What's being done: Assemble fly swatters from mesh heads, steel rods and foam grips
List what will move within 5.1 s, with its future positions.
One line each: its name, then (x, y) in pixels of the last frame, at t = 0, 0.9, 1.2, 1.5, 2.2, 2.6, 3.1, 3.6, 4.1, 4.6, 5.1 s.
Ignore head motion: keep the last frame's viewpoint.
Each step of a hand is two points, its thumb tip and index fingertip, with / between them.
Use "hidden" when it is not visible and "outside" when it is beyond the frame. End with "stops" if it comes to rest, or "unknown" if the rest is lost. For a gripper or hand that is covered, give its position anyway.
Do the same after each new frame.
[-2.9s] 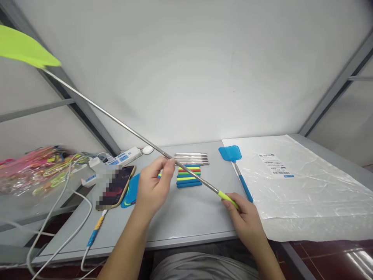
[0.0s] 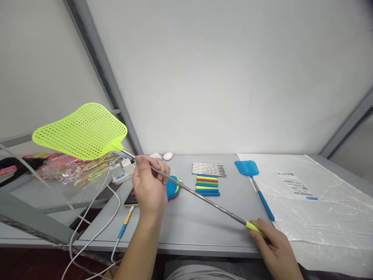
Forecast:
lime green fly swatter: (153, 169) (185, 183) (189, 178) (224, 188) (232, 187) (231, 184) (277, 176) (268, 180) (269, 182) (258, 177) (258, 177)
left hand: (140, 154)/(157, 170) (176, 169)/(191, 158) (148, 161)/(161, 158) (206, 171)/(212, 179) (219, 173)/(228, 179) (216, 170)/(228, 174) (250, 207)/(252, 213) (249, 210)/(247, 217) (249, 212)/(248, 218) (208, 199)/(211, 200) (205, 203)/(209, 203)
right hand: (250, 231)/(246, 229) (249, 228)/(246, 233) (248, 228)/(246, 233) (243, 218)/(249, 231) (246, 210)/(248, 226) (247, 213)/(242, 216) (282, 187)/(280, 194) (272, 190)/(273, 193) (273, 191)/(274, 192) (241, 181)/(242, 181) (212, 163)/(213, 165)

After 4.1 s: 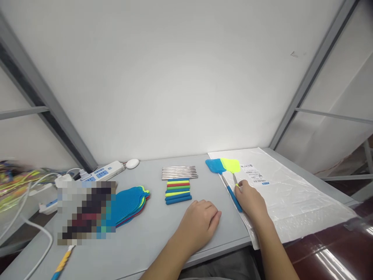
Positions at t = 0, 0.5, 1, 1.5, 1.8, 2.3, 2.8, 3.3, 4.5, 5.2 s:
lime green fly swatter: (235, 178) (226, 176) stops
blue foam grip: (178, 201) (172, 204) (167, 203) (177, 207) (160, 201) (148, 206) (153, 209) (154, 223) (130, 220) (113, 216)
telescopic steel rod: (178, 167) (178, 167) (178, 167) (178, 167) (182, 158) (192, 201) (193, 202) (184, 221) (164, 214) (149, 204)
left hand: (218, 213)/(218, 219) (178, 209)/(182, 208) (175, 214)/(180, 211) (188, 223)/(184, 220) (174, 214)/(177, 209) (161, 216)/(163, 214) (164, 220)/(167, 214) (180, 233)/(181, 222) (165, 213)/(170, 222) (152, 211)/(154, 224)
right hand: (238, 186)/(240, 186) (211, 182)/(212, 182) (184, 167)/(185, 169) (184, 168)/(187, 169) (188, 160)/(190, 161) (205, 198)/(206, 202) (206, 200)/(206, 205) (195, 221)/(196, 223) (171, 211)/(180, 212) (158, 197)/(157, 204)

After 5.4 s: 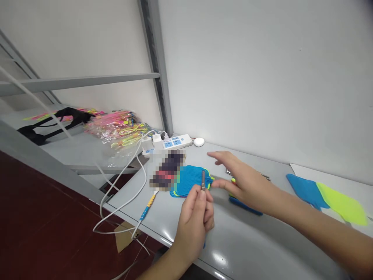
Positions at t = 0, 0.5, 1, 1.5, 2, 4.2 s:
blue foam grip: (204, 237) (217, 237) (228, 237) (239, 237) (243, 253) hidden
telescopic steel rod: (203, 187) (217, 203) (235, 203) (254, 224) (268, 247) (291, 261)
blue mesh swatter head: (191, 180) (193, 186) (242, 160) (308, 202) (362, 271) (361, 270)
left hand: (205, 191)/(212, 204) (216, 208)/(222, 220) (236, 213)/(240, 217) (254, 235)/(258, 234) (259, 258)/(269, 250) (298, 275)/outside
right hand: (214, 182)/(206, 161) (202, 202)/(193, 188) (256, 170)/(250, 166) (305, 211)/(320, 240) outside (333, 268)/outside

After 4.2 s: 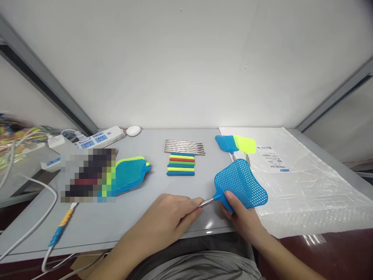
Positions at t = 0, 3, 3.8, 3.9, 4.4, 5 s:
telescopic steel rod: (204, 204) (220, 214) (227, 230) (228, 233) (233, 217) (246, 221)
blue mesh swatter head: (240, 186) (266, 178) (311, 169) (311, 169) outside outside
left hand: (201, 212)/(204, 218) (210, 222)/(207, 242) (220, 243)/(214, 265) (224, 247)/(216, 270) (204, 238)/(193, 252) (184, 246)/(172, 255)
right hand: (226, 194)/(233, 208) (231, 189)/(239, 204) (240, 202)/(247, 226) (231, 215)/(245, 245) (276, 189)/(280, 218) (282, 198)/(295, 229)

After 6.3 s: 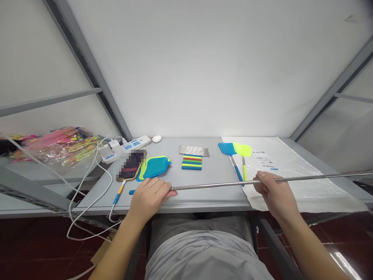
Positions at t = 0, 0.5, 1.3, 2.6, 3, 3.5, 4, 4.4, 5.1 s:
blue foam grip: (137, 191) (159, 191) (180, 193) (180, 197) (188, 200) (182, 197) (182, 198) (186, 196) (181, 193)
telescopic steel rod: (268, 180) (275, 175) (275, 177) (253, 181) (246, 184) (230, 185) (222, 186) (210, 189) (201, 187)
blue mesh swatter head: hidden hidden outside (338, 161) (315, 167) (293, 169) (279, 172) (253, 177) (240, 176)
left hand: (175, 191)/(167, 192) (172, 192)/(165, 192) (184, 195)/(182, 194) (186, 197)/(183, 199) (193, 200)/(189, 203) (187, 196)/(184, 200) (188, 196)/(184, 201) (189, 195)/(186, 199) (186, 190)/(183, 197)
right hand: (258, 171)/(270, 189) (265, 166)/(275, 184) (248, 173)/(255, 192) (252, 174)/(253, 193) (236, 182)/(239, 200) (253, 174)/(252, 193) (251, 174)/(247, 190) (248, 177)/(240, 182) (242, 178)/(237, 178)

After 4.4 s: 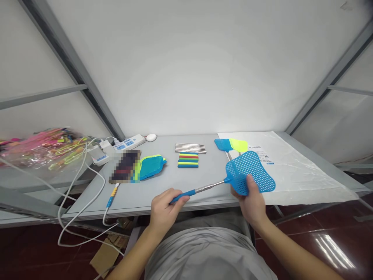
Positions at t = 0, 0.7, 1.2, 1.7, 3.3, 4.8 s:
lime green fly swatter: (240, 150) (240, 150) (240, 150) (240, 150) (235, 147) (231, 153)
blue foam grip: (182, 196) (176, 194) (186, 192) (243, 187) (239, 174) hidden
telescopic steel rod: (207, 187) (197, 186) (207, 183) (249, 160) (239, 156) hidden
blue mesh swatter head: (249, 173) (236, 173) (241, 169) (254, 132) (239, 144) (242, 147)
left hand: (186, 195)/(183, 199) (182, 190)/(179, 197) (192, 193)/(189, 202) (244, 178)/(249, 197) (236, 153)/(232, 158) (187, 173)/(191, 165)
right hand: (245, 174)/(237, 179) (239, 175)/(234, 175) (241, 170)/(237, 182) (240, 166)/(245, 181) (238, 163)/(240, 160) (198, 143)/(199, 147)

